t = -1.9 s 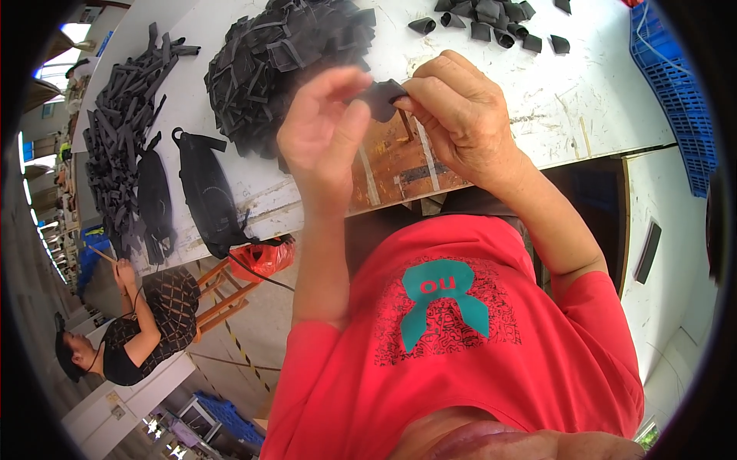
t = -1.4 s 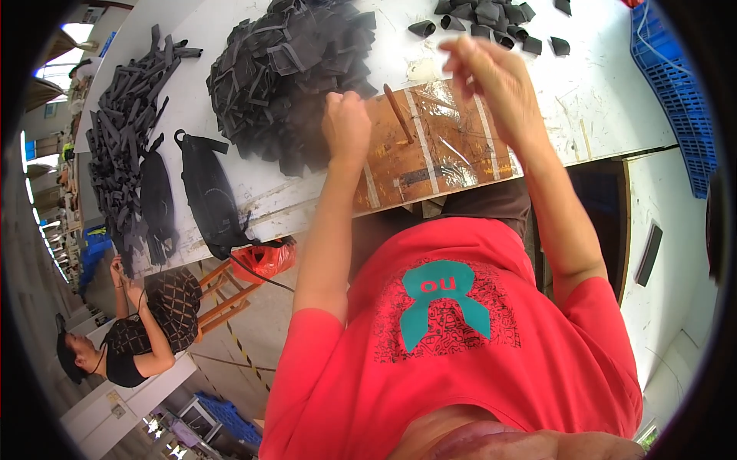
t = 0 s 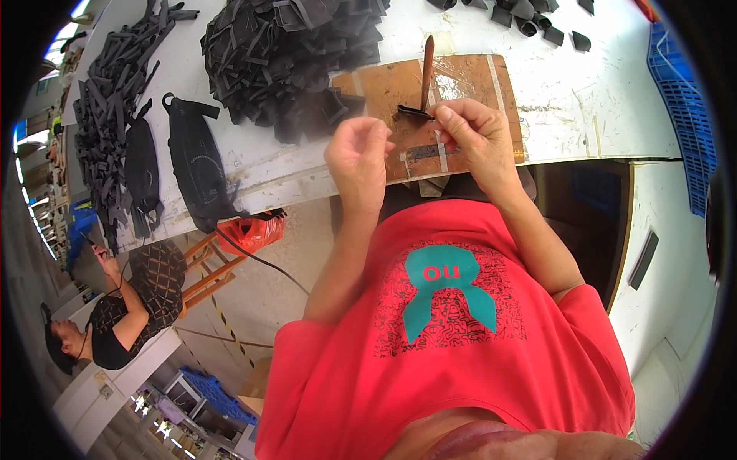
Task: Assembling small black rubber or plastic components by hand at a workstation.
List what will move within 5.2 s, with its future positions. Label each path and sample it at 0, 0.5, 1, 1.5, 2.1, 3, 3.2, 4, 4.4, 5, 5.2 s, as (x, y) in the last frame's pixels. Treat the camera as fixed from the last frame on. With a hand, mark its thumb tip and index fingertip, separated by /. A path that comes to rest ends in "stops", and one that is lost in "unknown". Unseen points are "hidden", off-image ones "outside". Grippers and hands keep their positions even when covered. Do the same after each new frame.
small black fabric sleeve: (415, 115) (415, 119) (414, 121) (436, 119) (417, 116) (421, 80) (423, 70) (408, 46) hidden hidden hidden
left hand: (384, 125)/(380, 118) (403, 107)/(398, 118) (416, 124)/(418, 129) (396, 112)/(390, 103) (413, 120)/(404, 116) (391, 67)/(399, 54) (403, 57)/(375, 21) (346, 76)/(347, 68) (348, 110)/(335, 108) (379, 118)/(372, 115) (386, 124)/(381, 118)
right hand: (438, 113)/(431, 118) (442, 125)/(443, 121) (429, 138)/(430, 124) (441, 126)/(449, 124) (428, 129)/(429, 120) (427, 38)/(434, 82) (440, 40)/(433, 55) (458, 31)/(458, 45) (454, 97)/(442, 110) (412, 136)/(410, 143) (430, 141)/(429, 150)

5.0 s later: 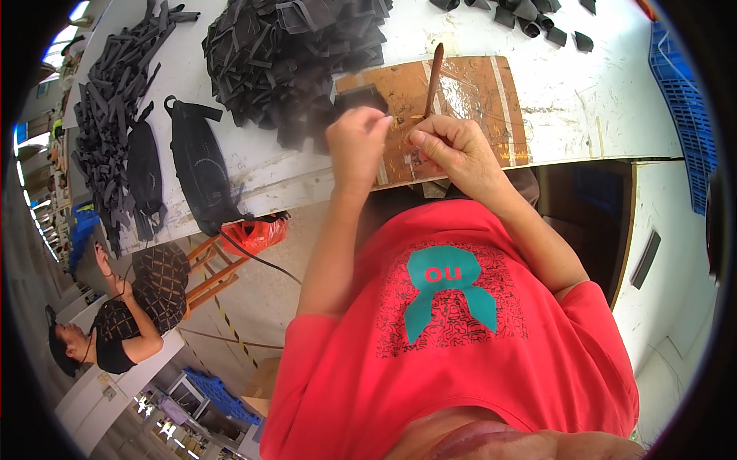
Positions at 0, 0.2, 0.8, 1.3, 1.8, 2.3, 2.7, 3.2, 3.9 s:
small black fabric sleeve: hidden (388, 117) (384, 127) (416, 118) (433, 124) (430, 84) (428, 65) (412, 73) (423, 68)
left hand: (384, 120)/(377, 117) (391, 126)/(386, 119) (381, 116)/(378, 116) (410, 124)/(404, 120) (408, 118)/(404, 103) (402, 73)/(392, 48) (383, 71)/(387, 44) (388, 74)/(397, 53) (403, 68)/(401, 60)
right hand: (418, 138)/(416, 146) (435, 143)/(434, 152) (428, 146)/(429, 149) (431, 131)/(434, 125) (463, 107)/(458, 127) (434, 56)/(435, 84) (425, 104)/(443, 55) (429, 82)/(448, 77) (425, 71)/(441, 58)

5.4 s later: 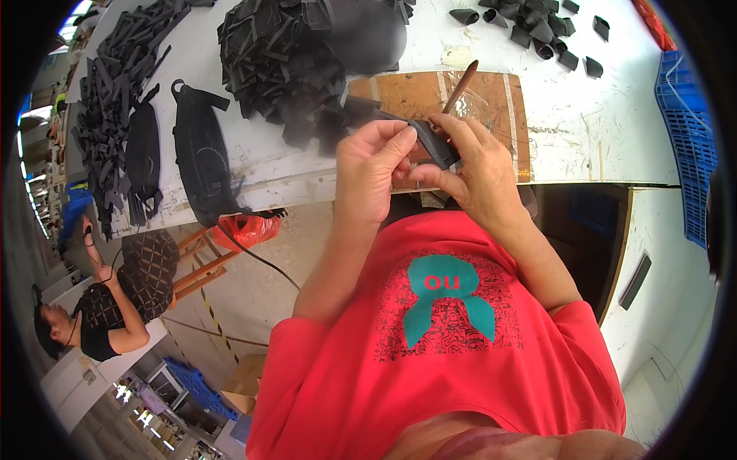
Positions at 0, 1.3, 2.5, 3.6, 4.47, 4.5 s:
small black fabric sleeve: (434, 143) (437, 137) (427, 72) (444, 75) hidden hidden
left hand: (408, 133)/(410, 131) (415, 130)/(408, 109) (367, 71)/(386, 54) (443, 74)/(435, 66) (391, 125)/(383, 113) (391, 128)/(385, 118)
right hand: (426, 169)/(442, 132) (463, 125)/(452, 142) (461, 86)/(471, 76) (453, 91)/(469, 83) (517, 45)/(493, 48) (503, 59)/(483, 67)

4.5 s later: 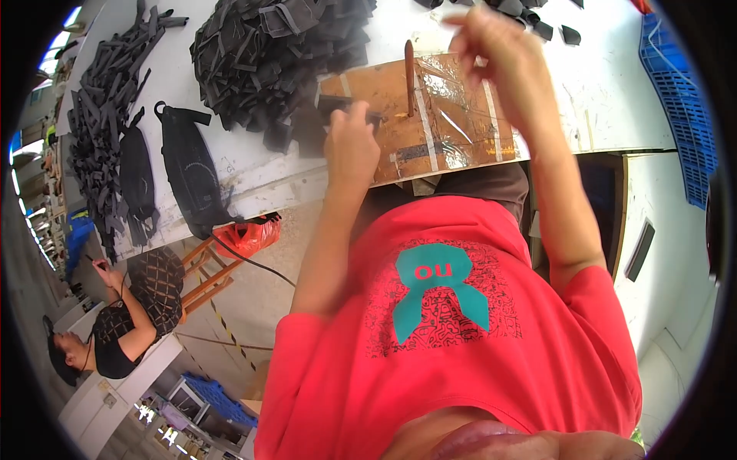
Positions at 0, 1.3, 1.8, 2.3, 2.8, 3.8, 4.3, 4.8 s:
small black fabric sleeve: (372, 118) (412, 138) (419, 146) (417, 121) (402, 116) (407, 75) (378, 66) outside
left hand: (368, 122)/(361, 113) (396, 129)/(400, 133) (399, 133)/(408, 136) (406, 136)/(403, 136) (398, 128)/(384, 125) (385, 66)/(369, 39) (331, 76)/(336, 57) (321, 88)/(319, 82)
right hand: (461, 37)/(444, 48) (423, 121)/(425, 124) (427, 126)/(432, 125) (422, 130)/(444, 114) (420, 125)/(424, 120) (415, 47)/(412, 71) (402, 89)/(413, 65) outside/(466, 3)

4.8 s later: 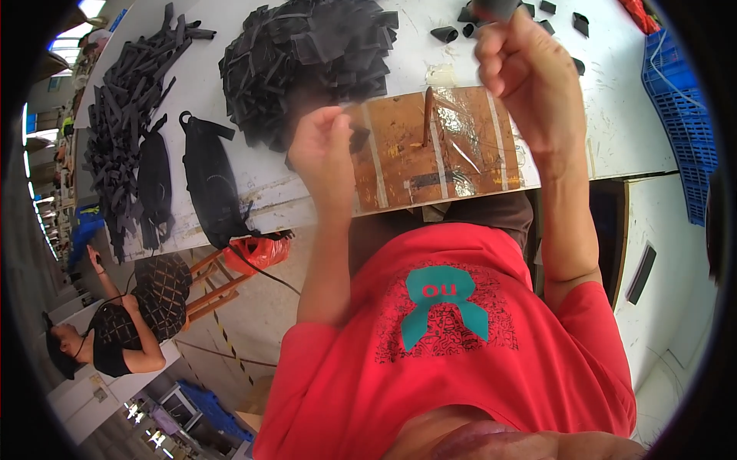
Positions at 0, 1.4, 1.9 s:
small black fabric sleeve: (358, 138) (435, 203) (427, 180)
left hand: (344, 118)/(342, 113) (423, 181)/(426, 182) (430, 164)/(429, 166)
right hand: (497, 37)/(476, 47) (435, 199)/(439, 192) (431, 163)/(443, 159)

